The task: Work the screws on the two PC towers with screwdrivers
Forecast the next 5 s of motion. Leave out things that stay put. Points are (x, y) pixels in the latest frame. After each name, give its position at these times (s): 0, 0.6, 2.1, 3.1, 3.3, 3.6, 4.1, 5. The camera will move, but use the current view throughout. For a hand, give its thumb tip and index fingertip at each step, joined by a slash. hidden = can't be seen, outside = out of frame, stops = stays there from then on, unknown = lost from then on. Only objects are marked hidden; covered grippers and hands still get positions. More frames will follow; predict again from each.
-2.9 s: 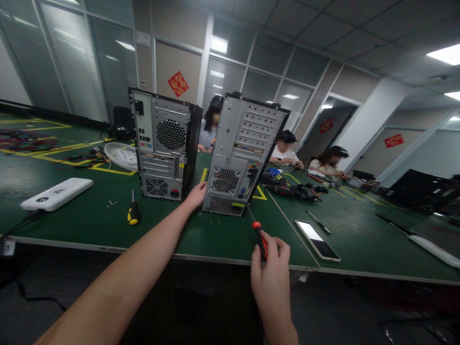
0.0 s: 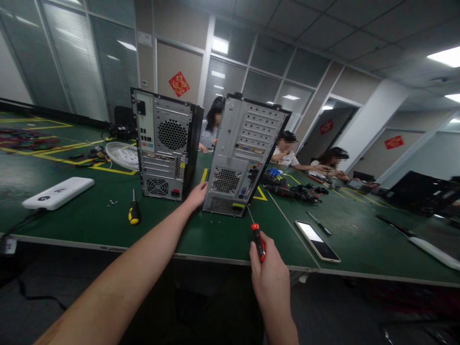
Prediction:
red and black screwdriver: (257, 234) (257, 234) (260, 233) (259, 234) (259, 233) (258, 231) (257, 230) (247, 252)
right hand: (255, 244)/(256, 234) (254, 242)/(257, 235) (258, 243)/(260, 232) (258, 242)/(262, 241) (258, 241)/(258, 232) (257, 238)/(257, 230) (256, 237)/(256, 234) (247, 261)/(248, 255)

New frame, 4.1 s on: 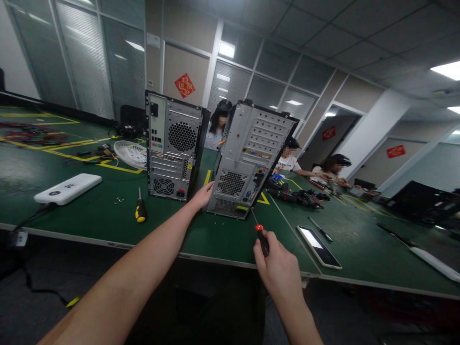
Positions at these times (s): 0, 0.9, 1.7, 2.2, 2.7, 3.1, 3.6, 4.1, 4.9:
red and black screwdriver: (261, 234) (251, 255) (236, 254) (245, 258) (243, 262) (244, 263) (247, 264) (249, 262) (256, 252)
left hand: (217, 187)/(219, 183) (215, 184)/(219, 182) (215, 184)/(218, 182) (212, 212)/(212, 207) (215, 226)/(217, 226) (215, 226)/(219, 227) (215, 229)/(219, 231) (214, 232)/(218, 224) (209, 176)/(212, 183)
right hand: (260, 240)/(259, 237) (251, 264)/(251, 258) (235, 262)/(235, 257) (247, 267)/(246, 261) (245, 272)/(243, 265) (247, 273)/(244, 264) (251, 276)/(247, 263) (252, 271)/(250, 262) (256, 260)/(258, 255)

